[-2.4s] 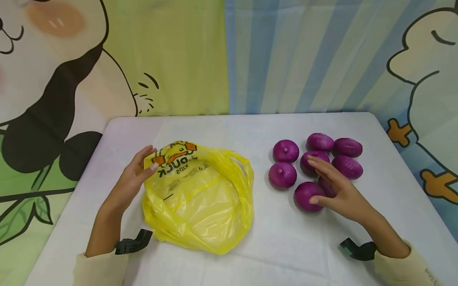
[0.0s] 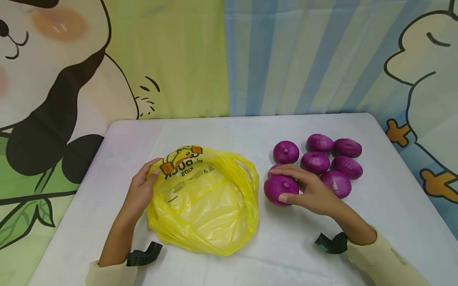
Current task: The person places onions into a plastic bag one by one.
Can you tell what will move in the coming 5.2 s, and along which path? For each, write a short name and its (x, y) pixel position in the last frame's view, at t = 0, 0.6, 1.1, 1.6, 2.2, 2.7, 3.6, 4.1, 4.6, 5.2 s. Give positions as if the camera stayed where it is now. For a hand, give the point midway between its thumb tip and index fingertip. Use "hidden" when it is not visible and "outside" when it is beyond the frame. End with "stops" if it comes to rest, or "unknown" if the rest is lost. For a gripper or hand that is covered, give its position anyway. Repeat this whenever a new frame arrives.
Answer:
purple onion: (281, 190) (256, 181) (230, 172) (213, 168) (205, 184) (208, 197) stops
right hand: (274, 186) (248, 177) (222, 167) (203, 164) (194, 182) (193, 195) (200, 188) (219, 178) (239, 173) (263, 172)

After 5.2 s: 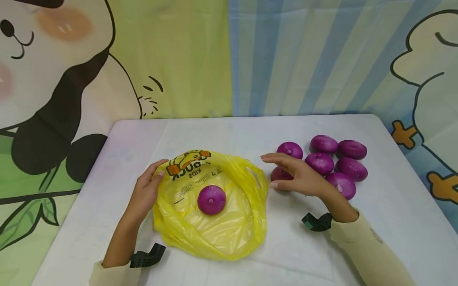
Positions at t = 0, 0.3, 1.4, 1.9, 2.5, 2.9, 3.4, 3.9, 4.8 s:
purple onion: (282, 176) (282, 176) (282, 176) (282, 176) (284, 178) (284, 178) (281, 175) (270, 173) (237, 185)
right hand: (266, 173) (281, 170) (280, 174) (278, 177) (276, 178) (276, 177) (273, 175) (263, 172) (228, 186)

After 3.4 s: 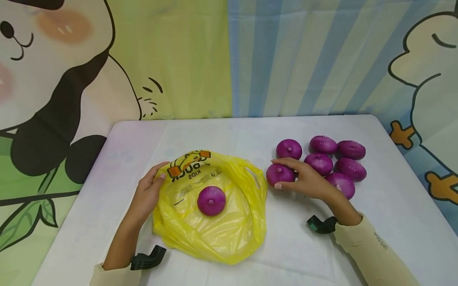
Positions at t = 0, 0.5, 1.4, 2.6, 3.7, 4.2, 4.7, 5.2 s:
purple onion: (281, 176) (271, 173) (237, 185) (216, 174) (205, 173) (203, 175) stops
right hand: (273, 175) (263, 172) (228, 186) (206, 173) (193, 171) (193, 175) (194, 175) (197, 169)

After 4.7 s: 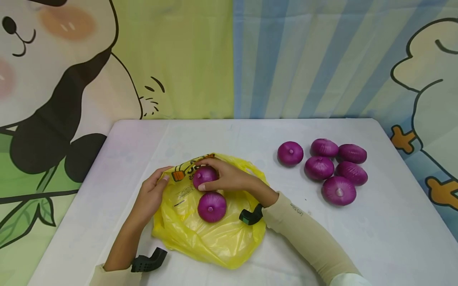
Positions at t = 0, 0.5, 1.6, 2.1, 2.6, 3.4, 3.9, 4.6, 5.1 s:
purple onion: (291, 153) (291, 153) (291, 153) (291, 153) (291, 153) (291, 153) (287, 155) (280, 154) (277, 152)
right hand: (195, 176) (198, 170) (247, 137) (268, 133) (282, 132) (285, 134) (281, 136) (273, 145) (270, 143)

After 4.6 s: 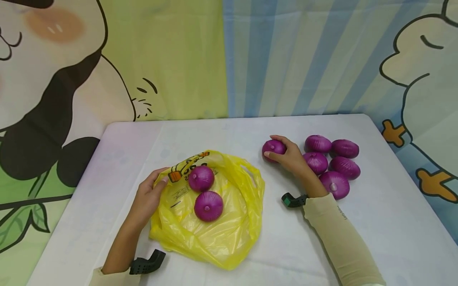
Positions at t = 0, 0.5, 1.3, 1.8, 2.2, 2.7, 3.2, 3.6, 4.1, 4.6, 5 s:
purple onion: (274, 151) (271, 149) (259, 149) (244, 153) (235, 157) (226, 164) (218, 165) (215, 175) (216, 181) (217, 185) (218, 184)
right hand: (267, 143) (264, 141) (252, 143) (237, 149) (227, 153) (216, 161) (208, 162) (204, 174) (203, 178) stops

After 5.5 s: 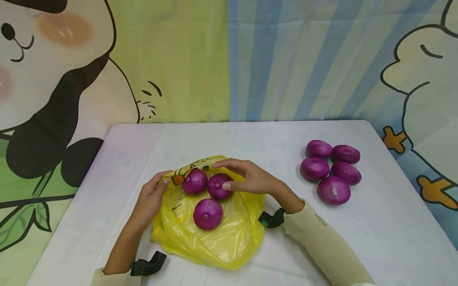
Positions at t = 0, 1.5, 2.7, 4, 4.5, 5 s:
right hand: (217, 178) (264, 179) (325, 180) (325, 185) (326, 188) (322, 188)

